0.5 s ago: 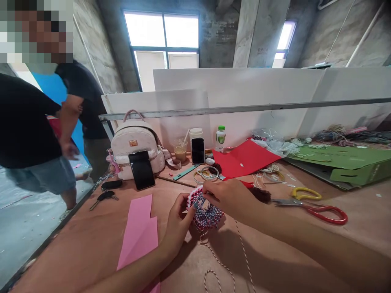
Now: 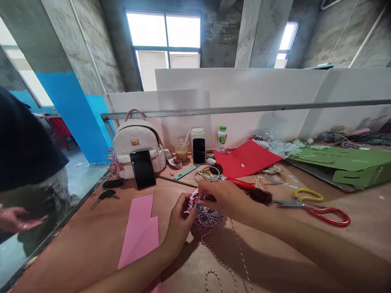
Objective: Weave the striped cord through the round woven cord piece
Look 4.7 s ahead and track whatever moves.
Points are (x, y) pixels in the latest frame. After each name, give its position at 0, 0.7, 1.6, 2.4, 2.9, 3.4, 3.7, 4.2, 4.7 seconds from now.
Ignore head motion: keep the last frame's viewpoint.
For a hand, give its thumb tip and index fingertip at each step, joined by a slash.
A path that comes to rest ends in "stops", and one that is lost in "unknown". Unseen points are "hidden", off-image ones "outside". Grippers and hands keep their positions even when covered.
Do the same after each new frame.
round woven cord piece: (205, 212) (204, 207) (212, 211) (215, 215) (217, 217) stops
pink and white striped cord: (216, 257) (216, 254) (214, 253) (210, 259) (210, 259) (208, 261) (208, 261) (210, 261) (211, 263)
right hand: (199, 203)/(201, 199) (217, 218)/(209, 207) (203, 200)/(194, 187) (210, 198)/(202, 196) (226, 161)/(214, 164) (216, 171)/(216, 180) (215, 180)/(211, 181) (223, 162)/(216, 170) (218, 163)/(213, 173)

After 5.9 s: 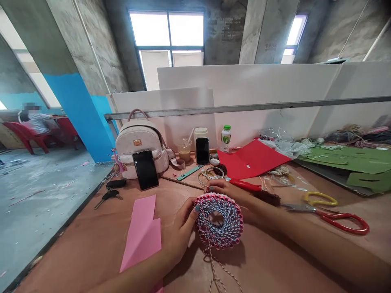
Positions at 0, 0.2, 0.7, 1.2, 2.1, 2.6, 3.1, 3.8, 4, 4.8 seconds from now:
round woven cord piece: (219, 221) (218, 219) (218, 220) (219, 221) (221, 224) (220, 224) (221, 224) (222, 225) (224, 227) (225, 228)
pink and white striped cord: (212, 262) (215, 257) (211, 255) (211, 258) (222, 172) (220, 189) (224, 181) (234, 164) (231, 164) (220, 184)
left hand: (200, 206)/(205, 201) (198, 206)/(202, 200) (198, 204)/(203, 200) (200, 207)/(205, 202) (202, 206)/(209, 206) (201, 206)/(208, 205) (201, 206)/(209, 204) (203, 206)/(210, 204) (204, 208)/(211, 206) (205, 208)/(212, 207)
right hand: (209, 190)/(209, 194) (210, 195)/(214, 194) (210, 193)/(210, 191) (215, 167)/(210, 173) (221, 164)/(218, 171) (218, 191)/(220, 192) (220, 188)/(216, 187) (227, 155)/(224, 161) (227, 156)/(224, 160) (218, 185)/(217, 187)

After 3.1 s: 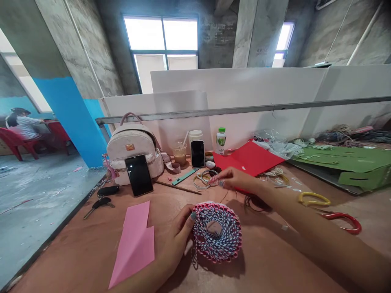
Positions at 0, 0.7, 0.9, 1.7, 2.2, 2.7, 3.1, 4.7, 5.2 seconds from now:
round woven cord piece: (216, 231) (217, 232) (219, 234) (220, 235) (218, 232) (225, 250) (225, 251) (200, 205) (201, 209)
pink and white striped cord: (219, 185) (229, 167) (227, 167) (215, 188) (210, 197) (211, 201) (213, 205) hidden hidden
left hand: (196, 212)/(204, 210) (197, 213)/(205, 210) (198, 214)/(206, 212) (200, 215)/(207, 213) (199, 214)/(205, 210) (201, 222)/(210, 221) (201, 223)/(211, 220) (181, 205)/(182, 196) (181, 206)/(183, 198)
right hand: (215, 193)/(212, 192) (222, 158)/(220, 164) (223, 159)/(219, 163) (213, 189)/(212, 192) (209, 204)/(211, 203) (223, 201)/(208, 202) (223, 201)/(213, 210) unknown

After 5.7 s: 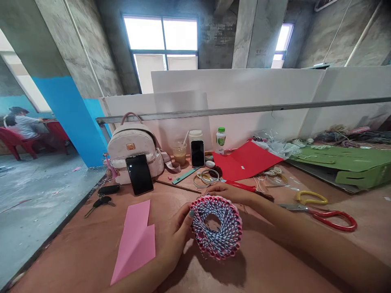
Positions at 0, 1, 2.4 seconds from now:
round woven cord piece: (216, 226) (201, 206) (195, 197)
left hand: (192, 210)/(197, 204) (183, 201)/(188, 196) (183, 200)/(186, 193)

